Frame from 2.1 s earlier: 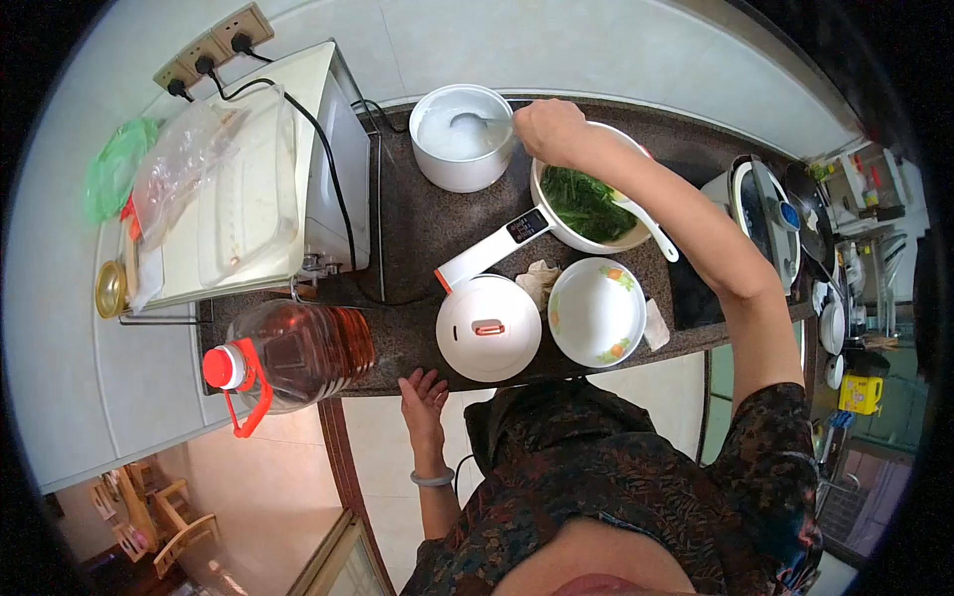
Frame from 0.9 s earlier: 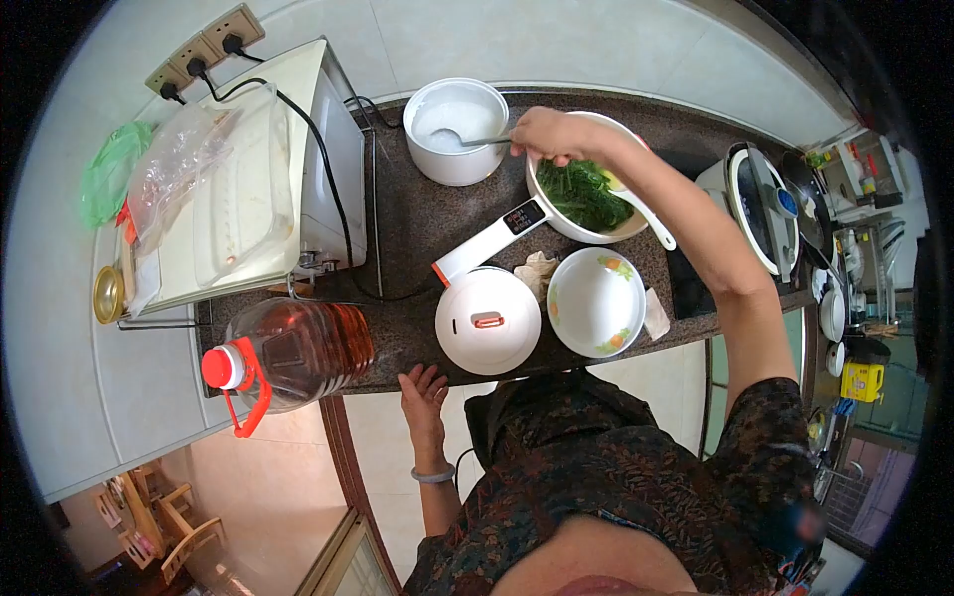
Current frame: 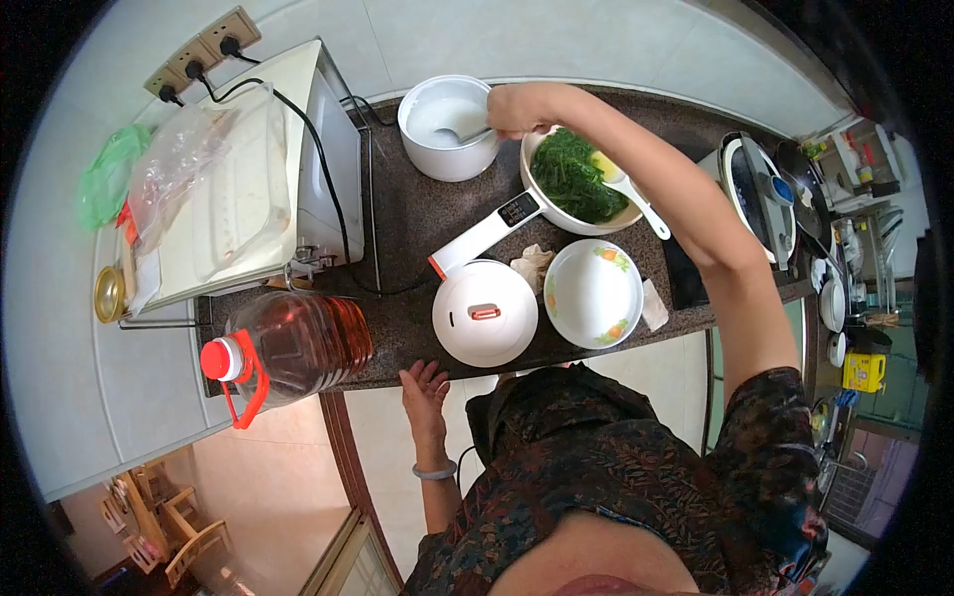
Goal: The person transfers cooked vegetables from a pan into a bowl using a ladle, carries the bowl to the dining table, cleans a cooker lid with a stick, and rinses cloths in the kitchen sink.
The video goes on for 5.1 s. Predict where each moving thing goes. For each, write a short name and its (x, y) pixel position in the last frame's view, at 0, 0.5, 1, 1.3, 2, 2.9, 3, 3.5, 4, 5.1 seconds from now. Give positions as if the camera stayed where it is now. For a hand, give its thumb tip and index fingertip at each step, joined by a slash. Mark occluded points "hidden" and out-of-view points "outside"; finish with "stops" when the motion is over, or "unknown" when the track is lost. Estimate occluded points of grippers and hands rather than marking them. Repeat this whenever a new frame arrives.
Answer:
metal spoon: (464, 139) (471, 109) (463, 110) (457, 135) (464, 124) stops
white plastic ladle: (625, 186) (625, 186) (625, 186) (627, 188) (632, 192) (643, 177) (647, 163) (621, 177) (633, 139) (647, 186)
left hand: (399, 371)/(420, 362) (396, 378)/(417, 368) (405, 375)/(425, 365) (422, 373)/(438, 368) (583, 333)/(572, 333) (571, 331)/(564, 318) (570, 329)/(563, 319) (588, 311)/(569, 305) (530, 233)/(508, 206) (524, 226)/(505, 212)
right hand: (503, 128)/(505, 133) (523, 147)/(527, 141) (503, 150)/(507, 157) (509, 140)/(520, 163) (645, 212)/(649, 219) (688, 204)/(683, 194) (688, 196)/(686, 189) (666, 205)/(659, 198) (666, 183)/(663, 175) (681, 237)/(680, 233)

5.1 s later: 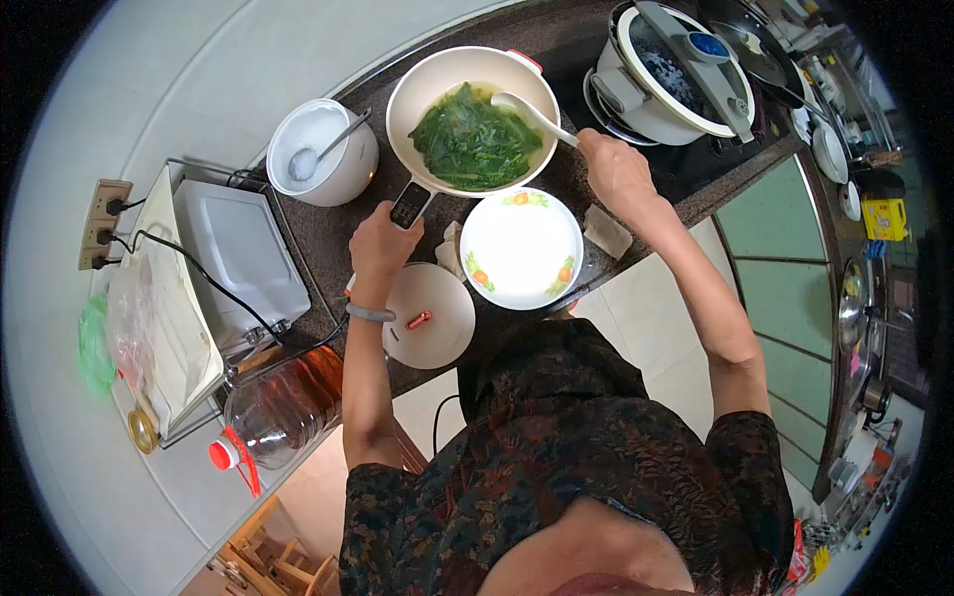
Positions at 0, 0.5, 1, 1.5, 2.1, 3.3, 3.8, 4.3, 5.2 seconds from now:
white plastic ladle: (531, 113) (518, 158) (505, 178) (520, 177) (554, 203) (561, 162) (539, 119) (529, 164) (539, 197)
right hand: (592, 154)/(591, 149) (571, 171)/(576, 184) (555, 197)/(549, 210) (575, 204)/(565, 217) (613, 230)/(604, 245) (655, 226)/(642, 208) (609, 158)/(605, 154) (584, 175)/(589, 191) (596, 212)/(591, 230)

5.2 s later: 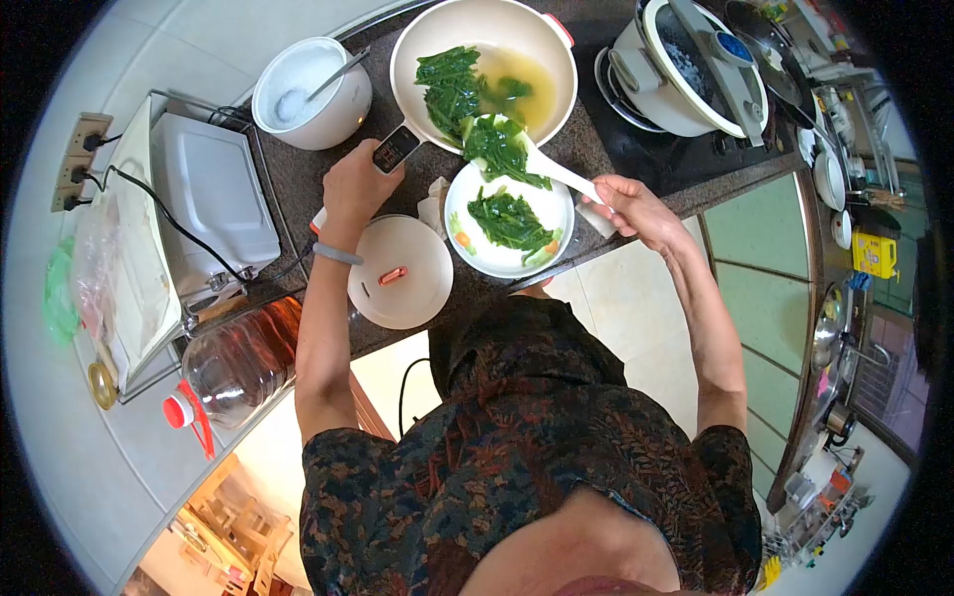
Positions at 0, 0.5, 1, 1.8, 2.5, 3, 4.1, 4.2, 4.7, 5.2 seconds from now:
white plastic ladle: (538, 161) (557, 209) (541, 74) (499, 110) (501, 138) (524, 154) (573, 85) (560, 83) (505, 129) (521, 144)
right hand: (596, 185)/(588, 202) (610, 224)/(604, 226) (637, 138)/(624, 122) (567, 128)/(561, 126) (563, 165)/(554, 177) (591, 179)/(584, 194) (641, 144)/(638, 137) (624, 138)/(620, 132) (562, 154)/(555, 169) (579, 167)/(573, 186)

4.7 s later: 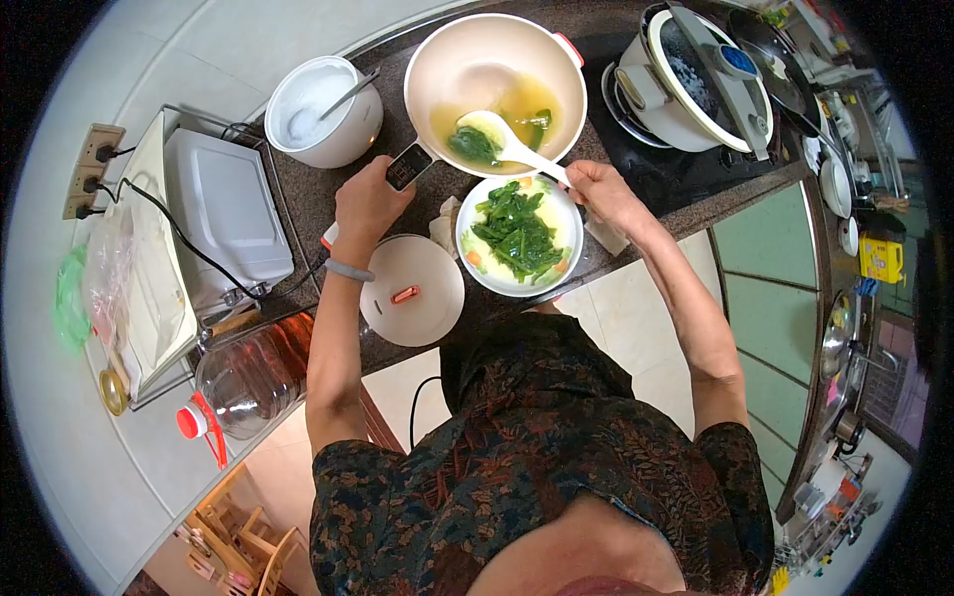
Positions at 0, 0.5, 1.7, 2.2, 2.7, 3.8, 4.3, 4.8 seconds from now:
white plastic ladle: (514, 149) (530, 164) (588, 110) (552, 134) (506, 155) (573, 235) (597, 127) (551, 110)
right hand: (570, 173)/(564, 188) (587, 187)/(581, 206) (646, 180)/(642, 170) (596, 167)/(597, 175) (560, 179)/(552, 198) (630, 255)/(624, 272) (660, 201)/(657, 191) (602, 144)/(604, 152)

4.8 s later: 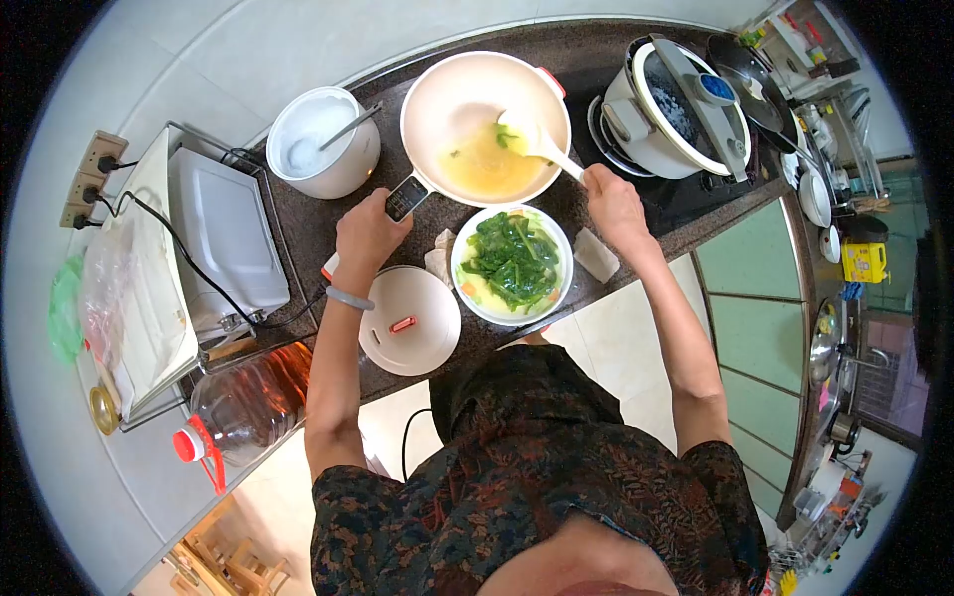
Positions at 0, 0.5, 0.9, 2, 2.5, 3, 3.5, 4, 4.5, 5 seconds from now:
white plastic ladle: (543, 145) (512, 173) (539, 215) (511, 171) (488, 181) (560, 233) (548, 263) (527, 262) (548, 300) (529, 275)
left hand: (406, 213)/(388, 200) (405, 213)/(388, 199) (405, 213)/(387, 200) (406, 214)/(387, 202) (406, 215)/(387, 199) (401, 214)/(383, 203) (408, 214)/(379, 192) (434, 322)/(416, 306) (518, 374)/(507, 366) (518, 367)/(508, 357)
right hand: (591, 176)/(592, 184) (567, 199)/(560, 218) (602, 242)/(594, 260) (568, 204)/(570, 202) (548, 203)/(540, 221) (616, 260)/(607, 279) (617, 319)/(613, 306) (597, 313)/(581, 292) (617, 331)/(605, 317) (610, 313)/(590, 296)

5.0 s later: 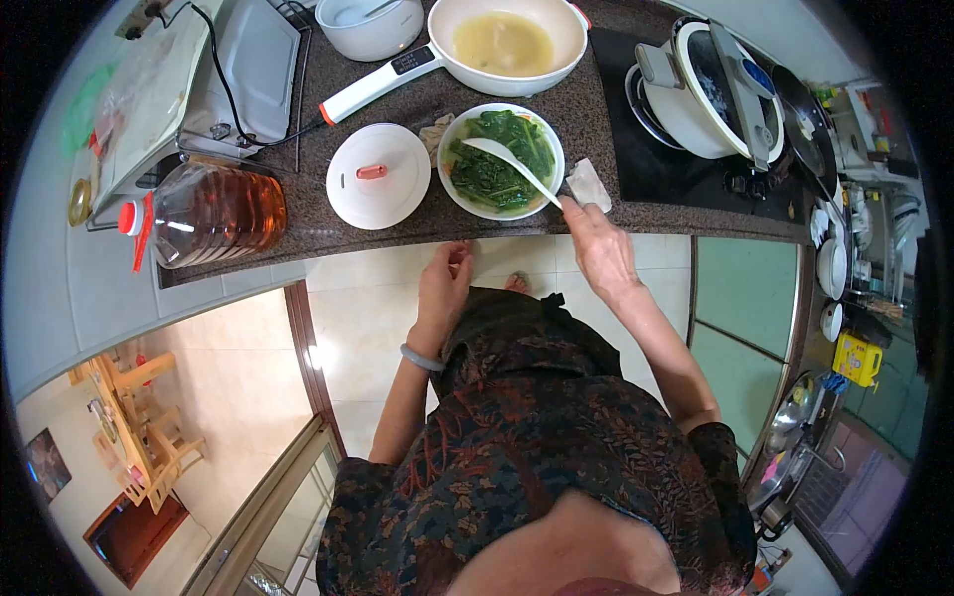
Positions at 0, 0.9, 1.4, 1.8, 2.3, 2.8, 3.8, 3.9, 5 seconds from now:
white plastic ladle: (510, 159) (532, 59) (523, 33) (524, 26) (603, 108) (534, 118) (514, 150) (433, 189) (139, 443)
white floral bowl: (501, 161) (501, 162) (500, 161) (500, 162) (501, 161) (501, 165) (478, 219) (427, 264) (162, 463)
left hand: (470, 259)/(464, 247) (454, 190)/(462, 201) (451, 186)/(459, 202) (450, 186)/(458, 199) (449, 182)/(460, 197) (450, 183)/(453, 191) (409, 284)/(414, 284) (369, 331)/(380, 330) (175, 488)/(180, 483)
right hand: (583, 231)/(566, 202) (562, 64)/(571, 89) (569, 67)/(576, 67) (577, 82)/(567, 75) (589, 154)/(589, 159) (558, 146)/(560, 147) (534, 189)/(542, 183) (470, 228)/(478, 220) (144, 437)/(148, 432)

